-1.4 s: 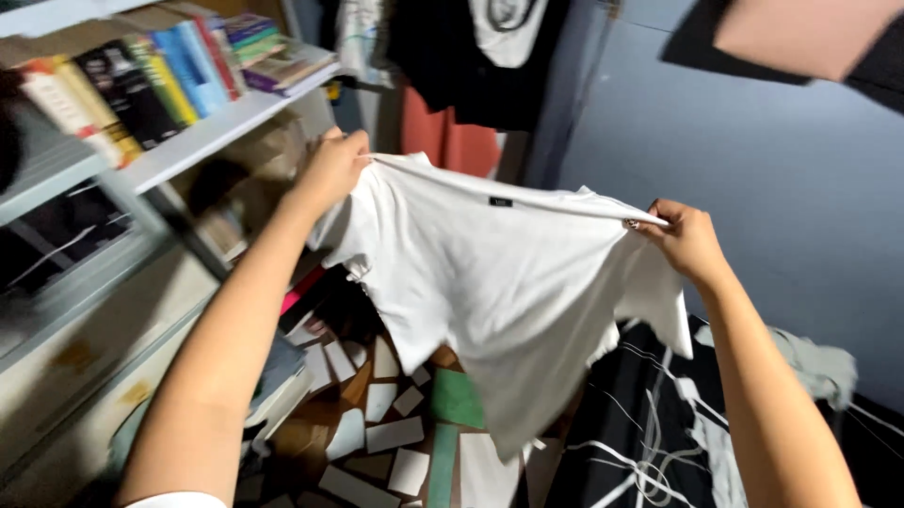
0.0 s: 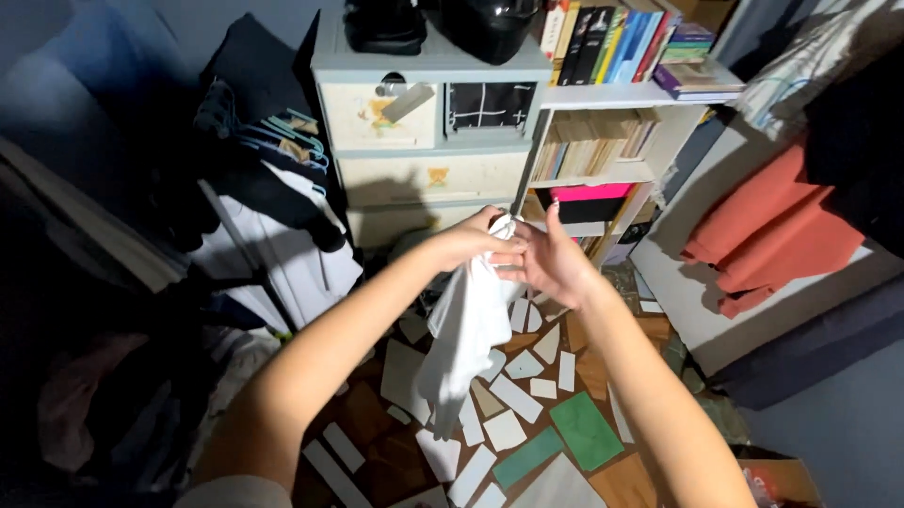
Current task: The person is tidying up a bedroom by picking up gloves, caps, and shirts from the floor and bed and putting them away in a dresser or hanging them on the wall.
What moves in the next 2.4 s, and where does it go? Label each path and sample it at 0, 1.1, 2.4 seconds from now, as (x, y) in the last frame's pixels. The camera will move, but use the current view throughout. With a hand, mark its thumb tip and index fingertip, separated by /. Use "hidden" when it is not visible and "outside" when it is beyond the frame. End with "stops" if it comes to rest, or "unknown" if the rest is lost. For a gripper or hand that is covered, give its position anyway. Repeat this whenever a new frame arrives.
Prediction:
white T-shirt: (470, 322) (331, 222) (209, 146)
left hand: (521, 244)/(514, 223) (347, 168)/(355, 173) (205, 148)/(190, 131)
right hand: (555, 202)/(495, 222) (354, 162)/(371, 148) (236, 192)/(242, 193)

